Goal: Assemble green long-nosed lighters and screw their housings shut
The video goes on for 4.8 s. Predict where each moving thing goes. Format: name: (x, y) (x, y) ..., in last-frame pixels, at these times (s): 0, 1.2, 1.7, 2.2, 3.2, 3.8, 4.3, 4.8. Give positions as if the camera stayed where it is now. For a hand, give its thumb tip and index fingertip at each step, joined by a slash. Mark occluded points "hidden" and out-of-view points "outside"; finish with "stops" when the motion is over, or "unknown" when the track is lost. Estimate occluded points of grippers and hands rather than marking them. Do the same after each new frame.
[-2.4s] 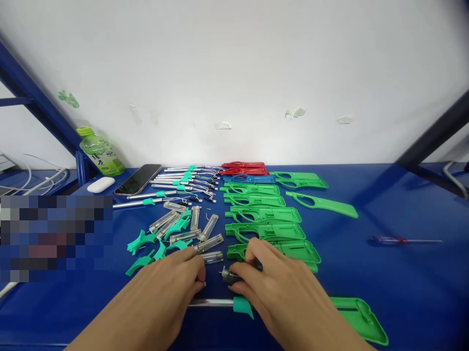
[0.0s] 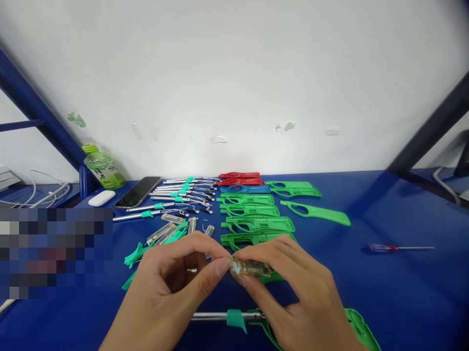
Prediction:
clear plastic gas tank: (251, 267) (235, 276) (243, 275) (355, 261) (342, 327) (328, 304) (331, 304) (332, 303)
small metal valve clip: hidden hidden hidden hidden (330, 338) (313, 306) stops
left hand: (227, 258)/(226, 274) (228, 256)/(222, 277) (239, 260)/(223, 293) (269, 300)/(284, 312) (278, 306)/(291, 298) (275, 306)/(296, 299) (276, 305)/(297, 299) (273, 308)/(296, 300)
right hand: (240, 269)/(236, 267) (245, 273)/(228, 262) (249, 277)/(239, 277) (324, 275)/(327, 264) (324, 305)/(306, 305) (327, 303)/(325, 315) stops

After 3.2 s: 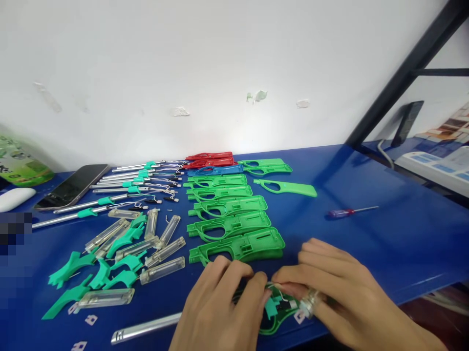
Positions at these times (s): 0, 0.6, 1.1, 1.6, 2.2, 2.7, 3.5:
clear plastic gas tank: (311, 300) (298, 282) (301, 282) (302, 280) (302, 279) (301, 282) (303, 289)
small metal valve clip: (300, 316) (284, 287) (282, 289) (282, 289) (282, 287) (283, 287) hidden
right hand: (294, 281)/(277, 285) (297, 281)/(294, 291) (293, 279)/(293, 292) (293, 281)/(292, 291) (294, 278)/(291, 289) (295, 281)/(293, 289) (290, 288)/(290, 293)

